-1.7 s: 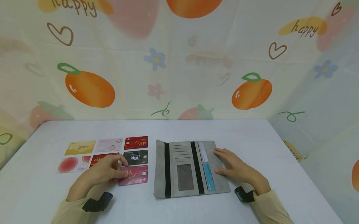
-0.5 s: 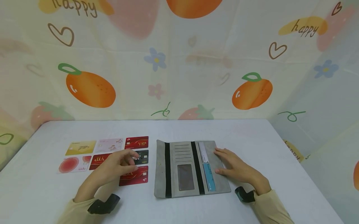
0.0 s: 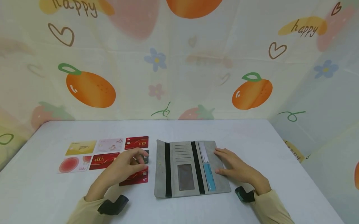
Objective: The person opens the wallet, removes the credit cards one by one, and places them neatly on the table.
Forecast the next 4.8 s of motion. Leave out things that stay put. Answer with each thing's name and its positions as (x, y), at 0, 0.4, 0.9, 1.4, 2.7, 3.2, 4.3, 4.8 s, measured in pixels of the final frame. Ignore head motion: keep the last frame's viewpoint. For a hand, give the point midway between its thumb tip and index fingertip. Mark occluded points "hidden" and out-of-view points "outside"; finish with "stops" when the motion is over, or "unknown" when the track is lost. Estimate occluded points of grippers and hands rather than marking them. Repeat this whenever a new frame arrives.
left hand: (145, 161) (150, 158) (163, 154) (175, 153) (193, 147) (195, 146) (198, 146) (198, 145)

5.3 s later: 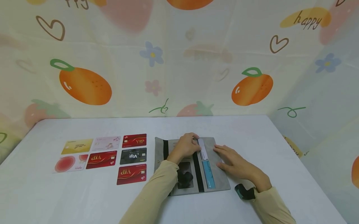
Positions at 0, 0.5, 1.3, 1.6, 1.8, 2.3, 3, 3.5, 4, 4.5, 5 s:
pale lavender card with diamond picture: (203, 149) (203, 149) (203, 149) (203, 149) (202, 149) (201, 149) (199, 150) (197, 151) (196, 155) (194, 160) (189, 158)
left hand: (196, 143) (196, 143) (198, 143) (197, 143) (196, 143) (194, 143) (192, 143) (192, 145) (191, 148) (189, 153) (182, 153)

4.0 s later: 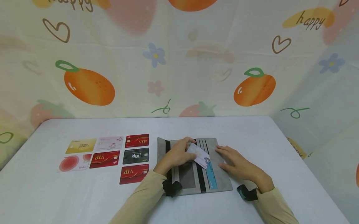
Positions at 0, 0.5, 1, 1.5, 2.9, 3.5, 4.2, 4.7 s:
pale lavender card with diamond picture: (198, 156) (196, 160) (192, 159) (180, 157) (149, 163) (130, 158) (114, 161) (106, 170)
left hand: (193, 148) (191, 154) (184, 153) (173, 153) (144, 156) (124, 153) (110, 158) (102, 164)

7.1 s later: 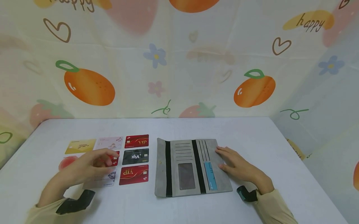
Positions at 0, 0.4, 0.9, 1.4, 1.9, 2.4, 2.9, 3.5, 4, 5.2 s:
left hand: (115, 164) (121, 163) (130, 162) (141, 162) (154, 161) (167, 162) (176, 163) (190, 164) (200, 165) (204, 167)

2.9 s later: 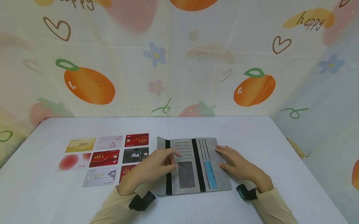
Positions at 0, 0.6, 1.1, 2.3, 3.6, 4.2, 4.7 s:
left hand: (176, 162) (190, 162) (199, 164) (204, 165) (204, 164) (201, 164) (199, 166)

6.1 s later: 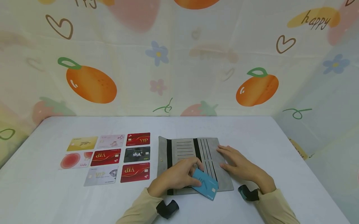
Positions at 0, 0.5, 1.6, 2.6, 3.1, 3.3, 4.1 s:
blue card: (204, 184) (201, 184) (184, 180) (166, 178) (154, 171) (149, 168) (124, 161)
left hand: (199, 177) (196, 178) (179, 174) (160, 171) (149, 165) (143, 163) (119, 157)

